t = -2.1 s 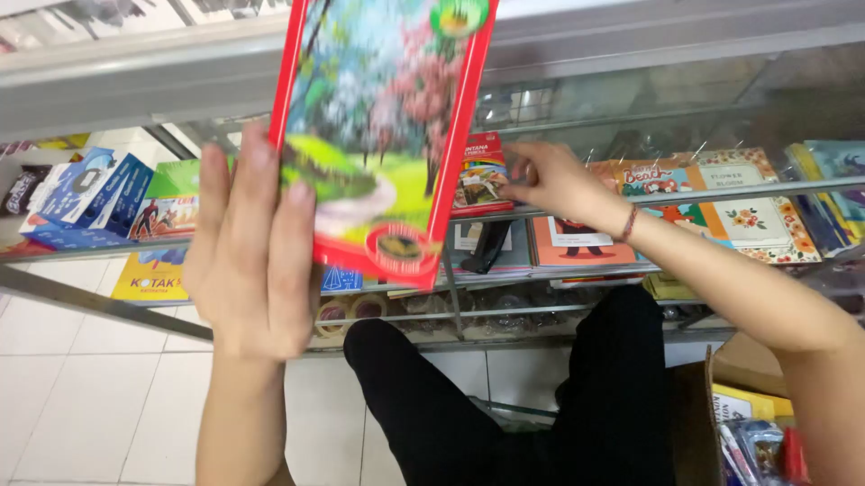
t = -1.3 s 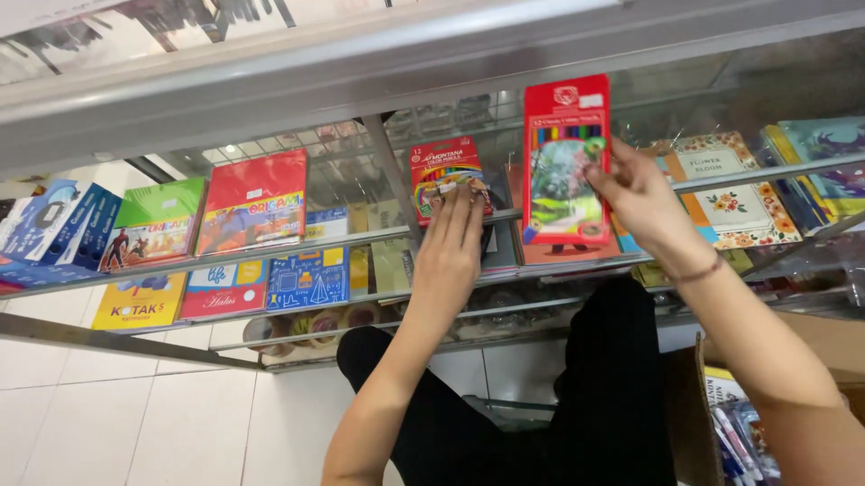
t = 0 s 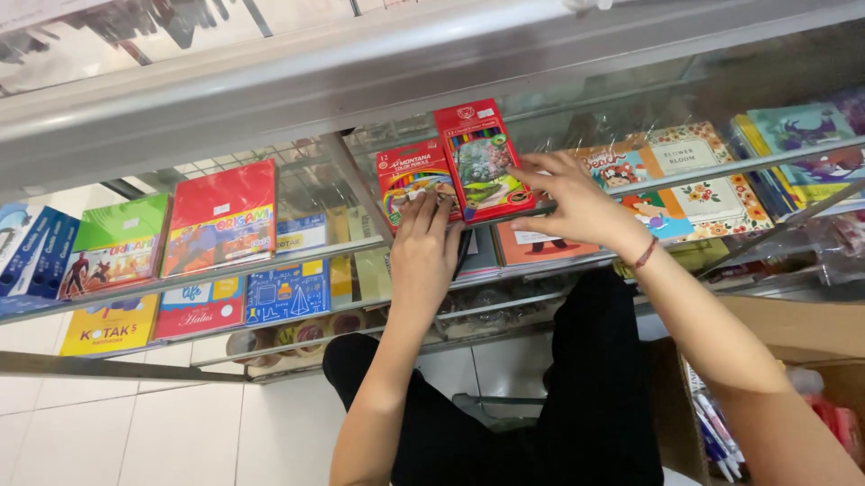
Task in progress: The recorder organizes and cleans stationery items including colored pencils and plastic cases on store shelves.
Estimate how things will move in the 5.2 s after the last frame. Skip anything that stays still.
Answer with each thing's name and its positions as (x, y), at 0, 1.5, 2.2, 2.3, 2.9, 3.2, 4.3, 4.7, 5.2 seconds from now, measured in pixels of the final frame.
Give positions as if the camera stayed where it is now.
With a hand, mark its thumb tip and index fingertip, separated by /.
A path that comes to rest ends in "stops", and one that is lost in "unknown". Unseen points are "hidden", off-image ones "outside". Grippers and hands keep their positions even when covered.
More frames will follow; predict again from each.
red colored pencil box with blossom picture: (484, 162) (505, 181) stops
small red Montana color pencil box: (418, 182) hidden (438, 203) stops
large clear oil pastel case: hidden outside (845, 252) (766, 291) (614, 152) (606, 157) (563, 163) stops
left hand: (460, 224)/(445, 198) (615, 95)/outside (704, 370)/(757, 371) (670, 390)/(699, 372) (519, 230)/(512, 196) (514, 233)/(511, 201) (489, 227)/(491, 196) stops
right hand: (515, 230)/(510, 171) outside outside (848, 390)/outside (685, 176)/(709, 140) (649, 202)/(690, 139) outside outside outside

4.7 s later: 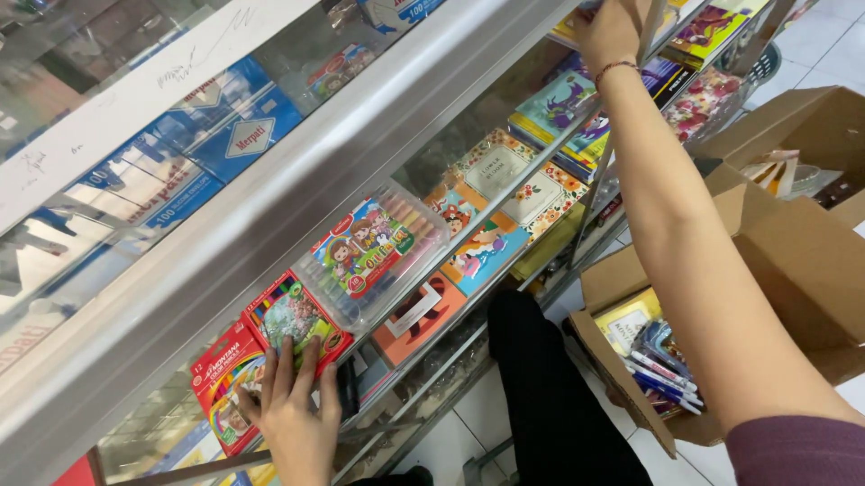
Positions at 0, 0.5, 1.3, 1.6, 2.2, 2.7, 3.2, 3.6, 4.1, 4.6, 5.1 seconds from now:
small blue oil pastel case: hidden hidden (535, 306) (490, 374) (466, 431) (472, 410) (501, 369) (572, 218) (528, 168) (512, 154) (511, 158)
red cartoon pencil case: hidden hidden (526, 255) (566, 150) (558, 82) (569, 158) stops
left hand: (330, 366)/(314, 339) (330, 365)/(314, 339) (543, 318)/(526, 291) (510, 391)/(475, 369) (483, 449)/(453, 424) (489, 430)/(465, 406) (458, 383)/(416, 336) (436, 315)/(401, 277) (422, 313)/(399, 273) stops
right hand: (576, 15)/(596, 11) (583, 11)/(597, 10) (555, 325)/(570, 303) (580, 196)/(601, 151) (572, 108)/(585, 71) (559, 230)/(552, 201) (582, 340)/(559, 300) (621, 192)/(619, 162) (549, 146)/(565, 109) (516, 180)/(510, 144) (516, 190)/(510, 149)

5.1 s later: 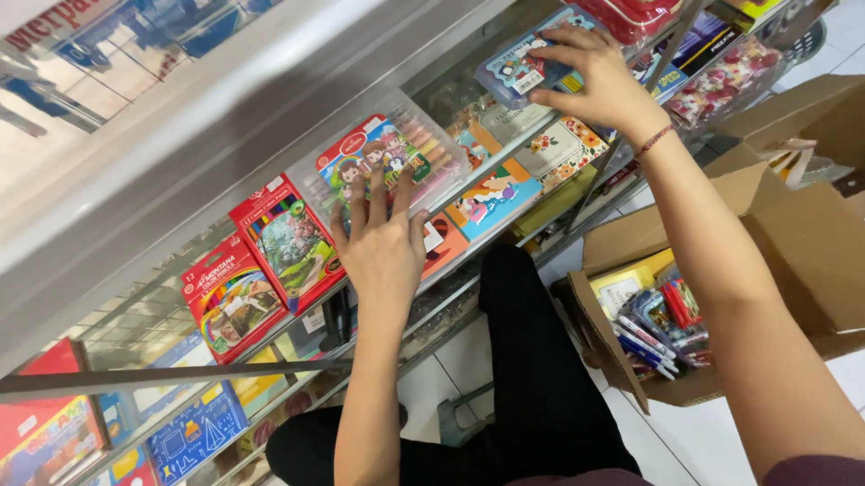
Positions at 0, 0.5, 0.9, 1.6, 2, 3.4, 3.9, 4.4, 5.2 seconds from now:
small blue oil pastel case: (541, 57) hidden hidden (562, 74) (562, 74) (562, 74) (562, 74) (562, 74) hidden
red colored pencil box with autumn picture: (680, 301) (680, 301) (680, 301) (707, 312) (676, 306) (438, 395) (408, 422) (403, 420) (434, 448)
red colored pencil box with blossom picture: hidden hidden hidden (669, 327) (622, 356) hidden outside hidden hidden
blue cloth: hidden hidden hidden hidden hidden hidden hidden (733, 77) (378, 382)
left hand: (422, 215)/(404, 170) (417, 214)/(402, 173) (493, 304)/(503, 280) (639, 338)/(650, 318) (637, 314)/(629, 300) (449, 403)/(443, 353) (433, 421)/(420, 361) (437, 420)/(424, 374) (364, 392)/(348, 357)

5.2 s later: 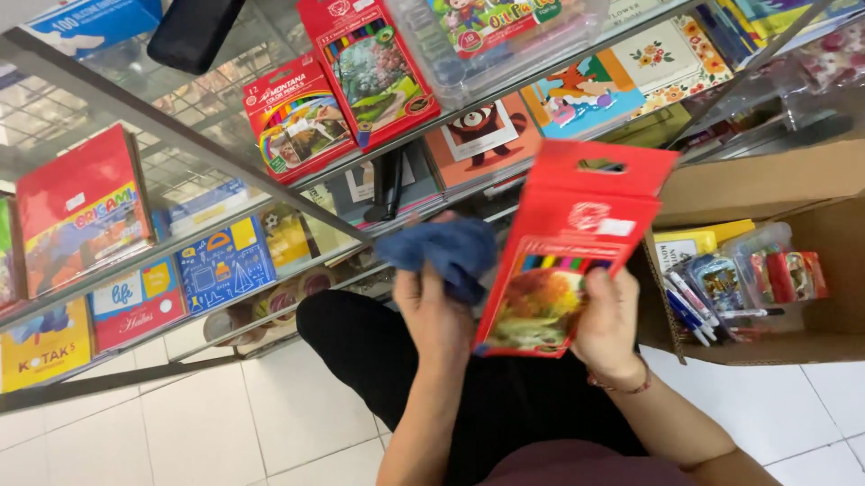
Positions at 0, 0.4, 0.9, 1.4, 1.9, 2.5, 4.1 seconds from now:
red colored pencil box with autumn picture: (570, 252) (561, 252) (591, 210) (601, 202) (530, 251) (519, 286) (637, 237)
blue cloth: (443, 252) (548, 231) (536, 315) (510, 354) (552, 316) (565, 242) (526, 318)
left hand: (430, 257)/(416, 225) (570, 269)/(513, 214) (562, 336)/(568, 308) (521, 374)/(522, 341) (559, 351)/(541, 295) (541, 289)/(543, 246) (533, 354)/(553, 334)
right hand: (586, 268)/(562, 243) (604, 284)/(521, 270) (645, 251)/(552, 205) (676, 205)/(566, 169) (559, 247)/(520, 233) (587, 254)/(529, 230) (729, 207)/(614, 169)

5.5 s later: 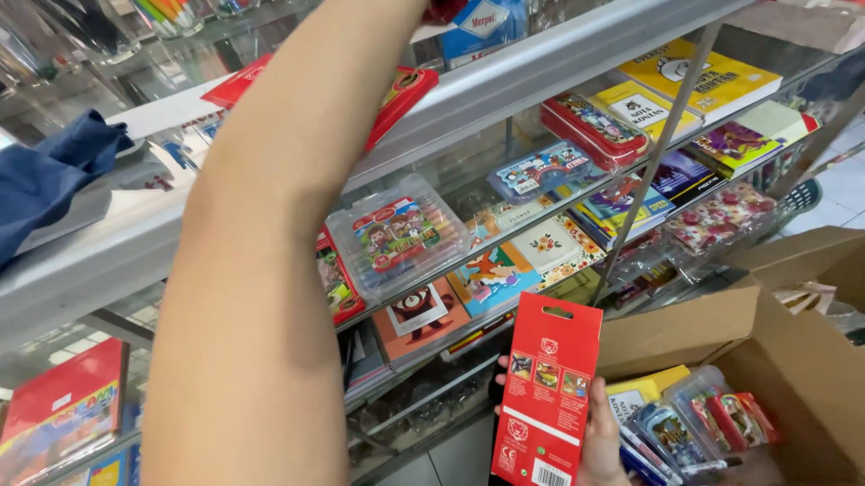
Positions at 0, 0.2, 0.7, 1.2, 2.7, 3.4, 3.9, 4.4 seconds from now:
red colored pencil box with autumn picture: (546, 394) (542, 399) (440, 427) (446, 393) (429, 437) (408, 477) (405, 463) (468, 439)
dark red checked cloth: hidden hidden outside (442, 478) (354, 431) (248, 424) hidden hidden
right hand: (602, 373)/(533, 346) (595, 369)/(525, 347) (488, 383)/(423, 384) (493, 411)/(450, 409) (447, 428)/(413, 410) (421, 442)/(381, 455) (410, 417)/(357, 455) (468, 407)/(447, 410)

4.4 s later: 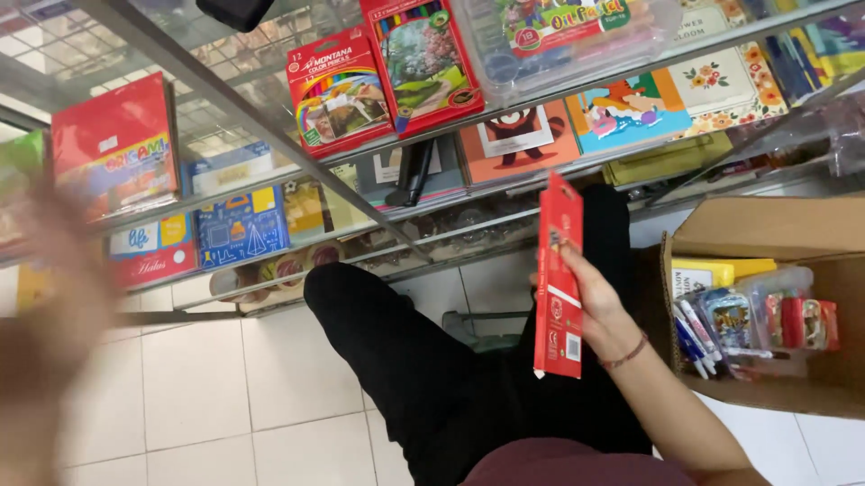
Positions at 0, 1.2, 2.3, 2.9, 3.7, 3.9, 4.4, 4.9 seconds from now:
red colored pencil box with autumn picture: (560, 277) (657, 197) (667, 192) (602, 231) (417, 21) (425, 25) (432, 33) (461, 39)
black barcode scanner: (411, 173) (563, 312) (514, 268) hidden hidden (444, 162) stops
right hand: (570, 247)/(542, 244) (659, 218)/(657, 178) (702, 205)/(661, 169) (606, 251)/(597, 207) (473, 61)/(485, 6) (459, 68)/(478, 5) (485, 117)/(481, 75) (516, 112)/(516, 81)

